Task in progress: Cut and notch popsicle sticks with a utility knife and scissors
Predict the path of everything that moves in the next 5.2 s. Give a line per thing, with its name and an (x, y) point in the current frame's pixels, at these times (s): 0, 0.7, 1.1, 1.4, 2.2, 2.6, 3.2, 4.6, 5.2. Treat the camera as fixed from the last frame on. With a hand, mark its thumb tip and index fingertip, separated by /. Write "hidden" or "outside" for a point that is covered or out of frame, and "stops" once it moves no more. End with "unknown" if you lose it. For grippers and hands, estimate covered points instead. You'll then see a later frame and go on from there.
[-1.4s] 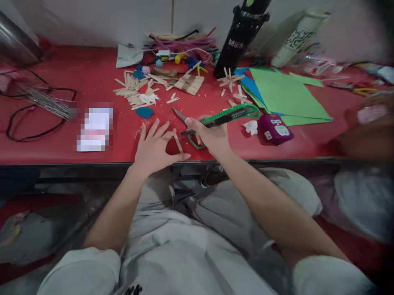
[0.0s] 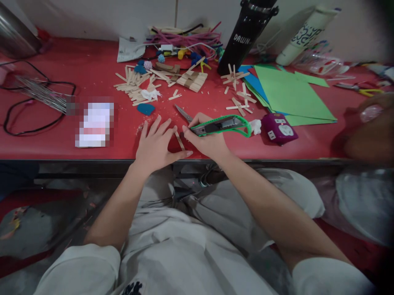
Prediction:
green utility knife: (219, 126) (216, 130) (216, 134) (217, 135) (221, 122) (220, 125) (221, 125) (231, 113) (220, 110)
right hand: (184, 128)/(193, 131) (181, 130)/(194, 135) (181, 131)/(193, 136) (182, 132)/(193, 137) (180, 133)/(188, 136) (180, 137)/(187, 137) (181, 137)/(186, 137) (190, 123)/(197, 128) (182, 118)/(195, 131)

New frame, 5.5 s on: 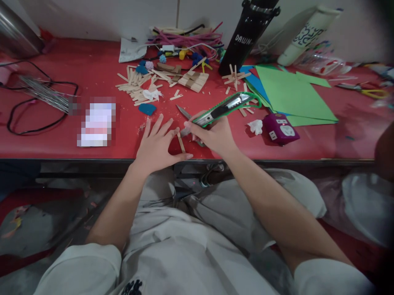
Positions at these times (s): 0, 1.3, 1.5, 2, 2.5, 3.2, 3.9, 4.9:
green utility knife: (222, 111) (220, 126) (219, 121) (220, 123) stops
right hand: (182, 123)/(191, 128) (181, 138)/(184, 137) (182, 135)/(184, 137) stops

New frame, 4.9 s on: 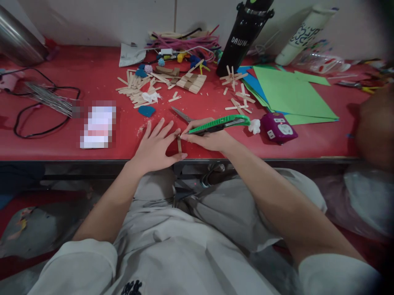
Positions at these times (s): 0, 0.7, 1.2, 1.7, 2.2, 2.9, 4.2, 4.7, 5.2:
right hand: (181, 138)/(185, 139) (181, 136)/(184, 138) (180, 138)/(183, 139) (181, 138)/(184, 139) (183, 129)/(186, 133) stops

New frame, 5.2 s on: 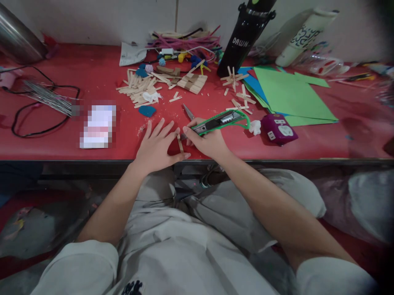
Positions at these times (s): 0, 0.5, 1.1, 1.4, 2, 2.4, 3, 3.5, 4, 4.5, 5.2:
green utility knife: (217, 123) (218, 127) (220, 127) (224, 129) (220, 131) (220, 136) (225, 129) (231, 119) (231, 112) (223, 127) (219, 129)
scissors with gray-green handles: (193, 119) (193, 119) (193, 119) (193, 119) (193, 119) (193, 119) (193, 119) (193, 123) (199, 117) stops
right hand: (183, 128)/(188, 133) (182, 130)/(189, 135) (185, 127)/(191, 135) (186, 130)/(192, 137) (184, 132)/(190, 139) (184, 133)/(191, 142) (189, 127)/(194, 135) (198, 111)/(204, 124) (210, 98)/(211, 108) (187, 129)/(193, 136) (184, 130)/(190, 138)

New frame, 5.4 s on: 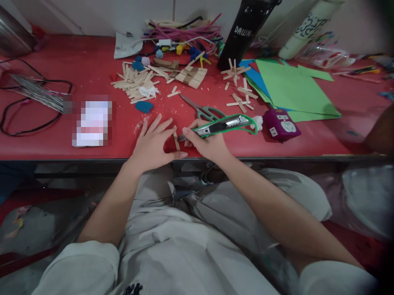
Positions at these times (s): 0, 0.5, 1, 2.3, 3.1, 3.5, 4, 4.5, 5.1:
green utility knife: (220, 126) (242, 112) (233, 114) (244, 107) stops
scissors with gray-green handles: (200, 111) (200, 111) (200, 111) (200, 111) (209, 95) (195, 126) (191, 124) (195, 122) (195, 122)
wooden popsicle stick: (177, 142) (175, 139) (169, 126) (183, 108) (170, 86) (164, 71) (183, 81) (187, 81) (189, 83)
left hand: (185, 153)/(178, 129) (185, 157)/(176, 126) (176, 143)/(169, 109) (175, 105)/(170, 120) (155, 86)/(158, 107) (145, 79)/(154, 100) (165, 85)/(169, 109) (168, 86)/(170, 111) (170, 87)/(171, 113)
right hand: (183, 128)/(190, 137) (204, 104)/(206, 110) (224, 99)/(217, 88) (206, 102)/(202, 115) (209, 114)/(208, 113) (185, 140)/(197, 132) (179, 138)/(193, 135) (182, 137)/(194, 135) (183, 135)/(195, 136)

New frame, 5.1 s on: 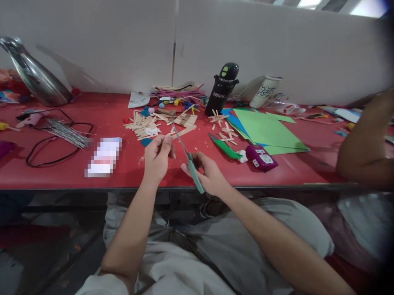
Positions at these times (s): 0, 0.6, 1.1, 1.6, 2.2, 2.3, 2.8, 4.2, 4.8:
wooden popsicle stick: (183, 132) (186, 136) (187, 136) (187, 135) (187, 136) (187, 137) (189, 137) stops
left hand: (171, 135)/(171, 150) (175, 137)/(172, 154) (176, 137)/(174, 153) (176, 138)/(172, 155) (177, 139)/(172, 155) (178, 139)/(172, 156) (182, 139)/(175, 156) (181, 141)/(174, 156) (180, 142)/(176, 156)
right hand: (181, 167)/(190, 167) (187, 174)/(191, 170) (184, 173)/(188, 172) (183, 173)/(186, 172) (176, 172)/(187, 169) stops

